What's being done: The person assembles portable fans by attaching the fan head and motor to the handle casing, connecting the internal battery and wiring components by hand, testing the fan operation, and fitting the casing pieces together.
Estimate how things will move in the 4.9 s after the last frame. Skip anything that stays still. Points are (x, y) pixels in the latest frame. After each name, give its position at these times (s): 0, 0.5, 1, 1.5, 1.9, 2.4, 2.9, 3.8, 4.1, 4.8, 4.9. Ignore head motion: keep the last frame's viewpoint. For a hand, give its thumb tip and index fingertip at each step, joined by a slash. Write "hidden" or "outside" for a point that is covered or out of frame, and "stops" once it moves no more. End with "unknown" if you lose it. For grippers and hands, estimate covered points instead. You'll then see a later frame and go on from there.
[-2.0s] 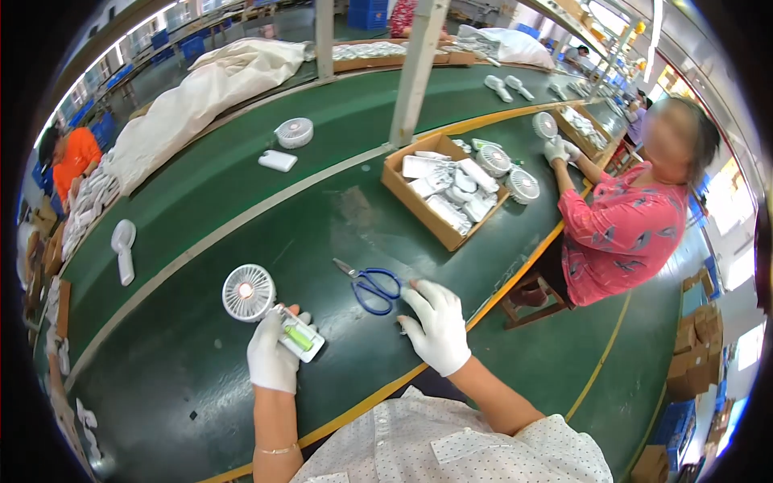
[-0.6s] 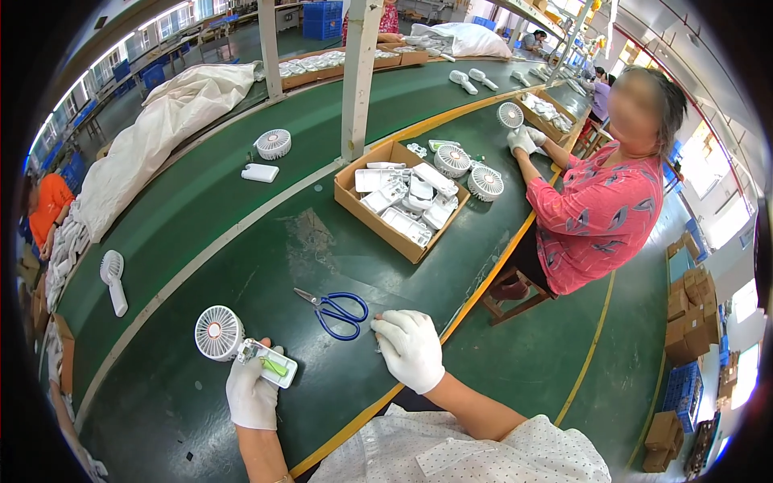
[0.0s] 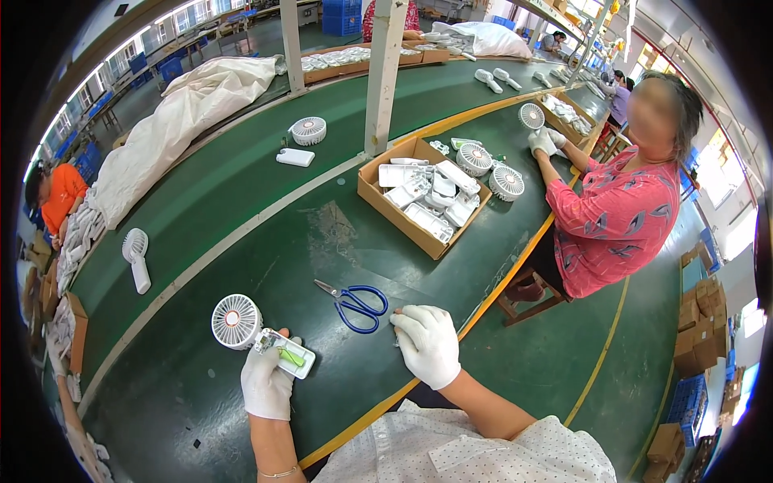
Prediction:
white handheld fan with green battery: (255, 334) (258, 331) (271, 325) (277, 321) (294, 320) (289, 317) (288, 319) (305, 314) (310, 315) (307, 320) (301, 323)
left hand: (272, 352)/(272, 330) (276, 350)/(276, 328) (296, 342)/(295, 322) (302, 335)/(307, 323) (318, 337)/(320, 323) (312, 332)/(316, 318) (310, 329)/(316, 318) (329, 326)/(331, 316) (331, 332)/(332, 323) (329, 339)/(331, 325) (323, 338)/(323, 324)
right hand: (402, 330)/(398, 319) (406, 329)/(401, 318) (419, 322)/(412, 312) (411, 317)/(406, 306) (416, 316)/(413, 306) (411, 320)/(406, 310) (406, 323)/(401, 313) (410, 319)/(408, 309) (410, 321)/(408, 311) stops

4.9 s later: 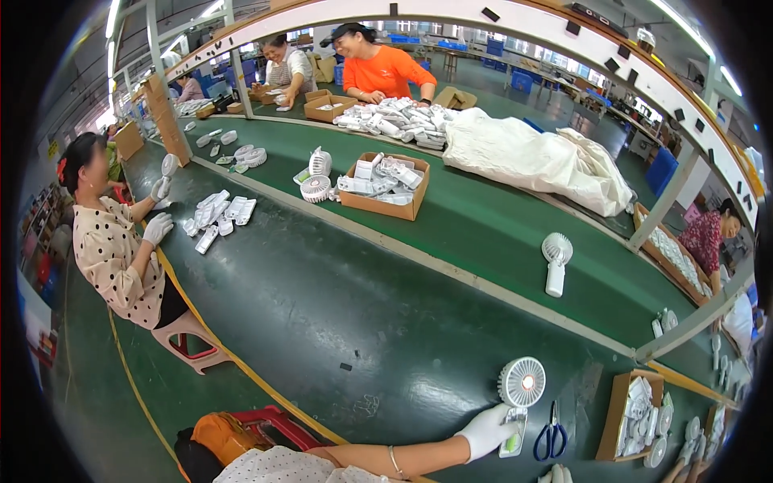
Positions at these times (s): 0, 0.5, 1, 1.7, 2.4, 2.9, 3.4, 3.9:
white handheld fan with green battery: (518, 401) (511, 380) (506, 381) (502, 356) (503, 348) (511, 358) (512, 366) (496, 344)
left hand: (520, 424)/(525, 416) (510, 405)/(516, 392) (505, 406)/(511, 390) (508, 383)/(514, 369) (510, 375)/(512, 367) (513, 383)/(514, 374) (513, 391)/(508, 375) (503, 369)/(505, 359)
right hand: (554, 470)/(560, 463) (633, 451)/(641, 440) (651, 407)/(657, 398) (566, 419)/(585, 404) (515, 405)/(511, 390) (519, 398)/(520, 394) (519, 400)/(518, 397) (540, 424)/(554, 399)

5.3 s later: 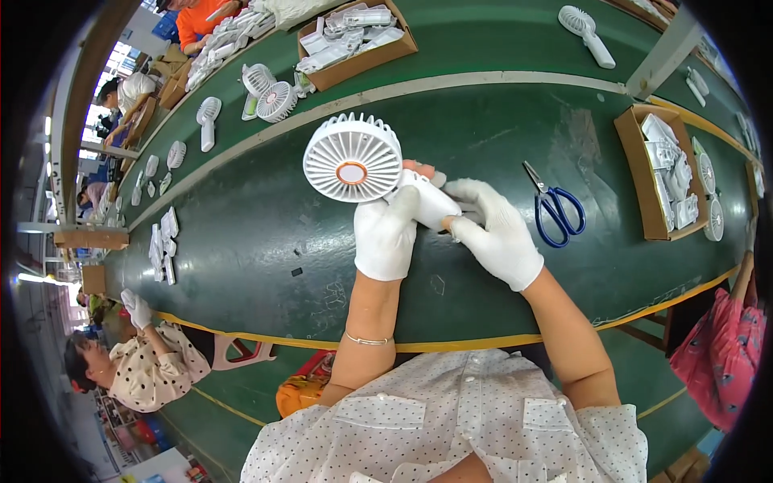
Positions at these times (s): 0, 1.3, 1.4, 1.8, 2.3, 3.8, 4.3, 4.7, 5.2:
white handheld fan with green battery: (379, 176) (417, 172) (402, 177) (368, 193) (376, 211) (351, 190) (360, 192) (403, 176) (457, 183)
white plastic handle cover: (430, 203) (449, 206) (448, 200) (451, 196) (454, 192) (420, 210) (426, 218) (440, 218) (456, 218)
left hand: (412, 191)/(409, 161) (423, 185)/(437, 166) (418, 181)/(435, 168) (418, 170)/(440, 166) (418, 169)/(444, 167) (423, 178)/(433, 163) (420, 186)/(436, 165) (418, 187)/(446, 173) (452, 223)/(451, 182)
right hand: (450, 220)/(452, 186) (442, 225)/(450, 233) (448, 216)/(458, 209) (434, 200)/(444, 179) (465, 188)/(471, 165) (459, 217)/(450, 190) (444, 228)/(437, 226) (446, 218)/(431, 236) (429, 239)/(425, 225)

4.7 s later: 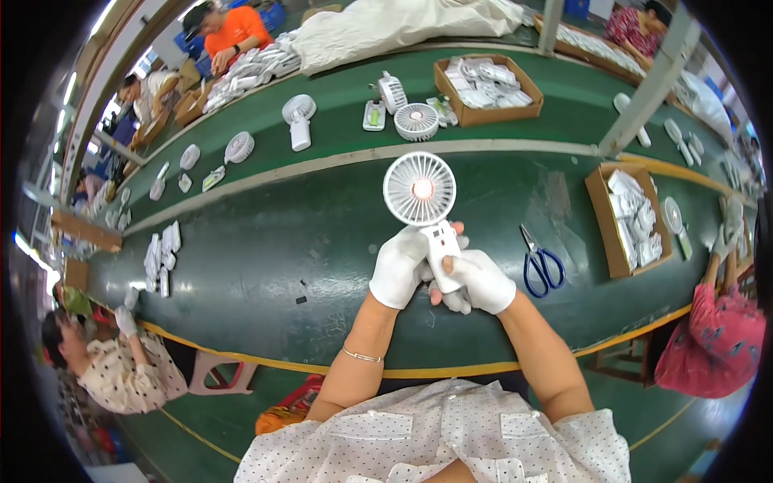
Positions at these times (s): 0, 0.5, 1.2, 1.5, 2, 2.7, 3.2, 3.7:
white handheld fan with green battery: (429, 215) (457, 225) (440, 210) (430, 214) (455, 209) (442, 83) (466, 92) (466, 92)
white plastic handle cover: (443, 255) (461, 257) (456, 243) (446, 246) (448, 250) hidden hidden (492, 126)
white handheld fan with green battery: (388, 97) (388, 97) (388, 97) (388, 97) (388, 97) (388, 97) (436, 88) (418, 213)
left hand: (425, 230)/(445, 222) (448, 264)/(448, 231) (425, 233)/(439, 217) (430, 244)/(432, 219) (424, 233)/(426, 212) (413, 107)/(394, 86) (442, 101)/(441, 95) (459, 246)/(461, 240)
right hand: (444, 259)/(428, 275) (428, 277)/(424, 266) (432, 267)/(428, 262) (426, 271)/(434, 257) (446, 236)/(421, 269) (423, 257)/(407, 265) (414, 260)/(396, 263) (465, 211)/(426, 226)

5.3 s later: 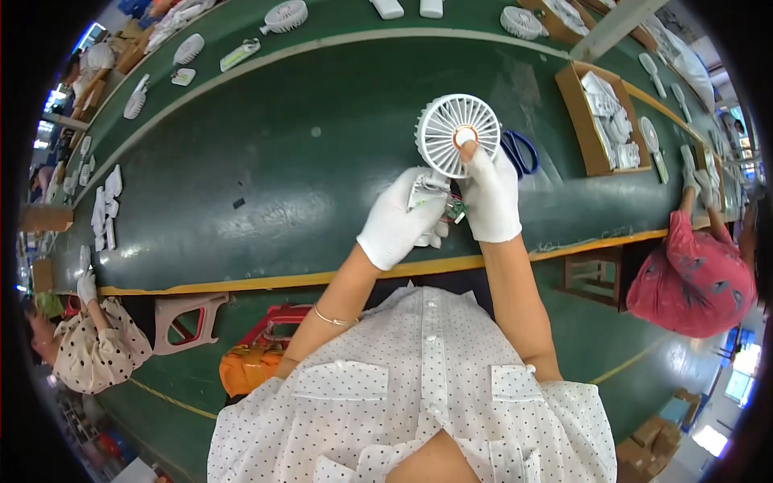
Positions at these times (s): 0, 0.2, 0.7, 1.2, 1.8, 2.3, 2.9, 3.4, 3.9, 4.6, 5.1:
white handheld fan with green battery: (449, 159) (457, 171) (436, 165) (420, 170) (456, 177) (447, 169) (448, 174) (446, 172) (444, 171) (423, 166) (389, 148)
left hand: (443, 197)/(441, 184) (451, 203)/(451, 196) (436, 182)/(445, 186) (434, 193)/(434, 189) (447, 206)/(449, 210) (441, 185)/(454, 196) (442, 183)/(451, 196) (428, 174)/(449, 189) (431, 182)/(441, 191) (435, 180)/(445, 189) (410, 159)/(426, 152)
right hand: (467, 143)/(459, 130) (470, 160)/(463, 150) (458, 204)/(457, 199) (474, 197)/(456, 188) (470, 214)/(461, 202) (466, 201)/(451, 183) (471, 197)/(465, 177) (463, 197)/(451, 178) (451, 199)/(438, 186) (449, 210)/(448, 175) (427, 194)/(429, 171)

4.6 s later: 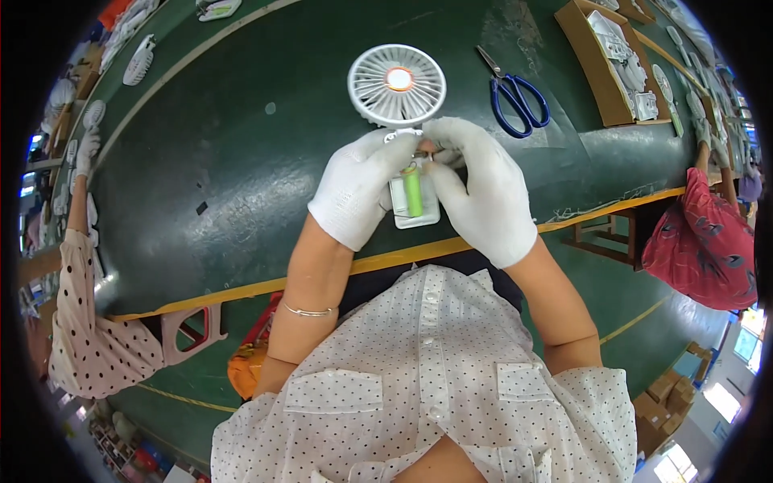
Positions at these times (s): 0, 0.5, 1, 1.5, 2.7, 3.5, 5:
white handheld fan with green battery: (402, 121) (352, 102) (360, 103) (359, 106) (355, 120) (356, 109) (350, 88)
white plastic handle cover: hidden hidden hidden hidden (626, 48) (400, 146) (382, 143)
left hand: (414, 139)/(430, 148) (376, 116)/(398, 103) (378, 121)/(400, 110) (385, 129)/(401, 114) (384, 155)/(384, 126) (383, 145)/(380, 121) (361, 108)/(368, 85)
right hand: (438, 173)/(429, 130) (406, 157)/(403, 128) (412, 155)/(416, 131) (419, 147)/(420, 134) (643, 67)/(643, 53) (426, 173)/(423, 124) (418, 144)/(402, 168)

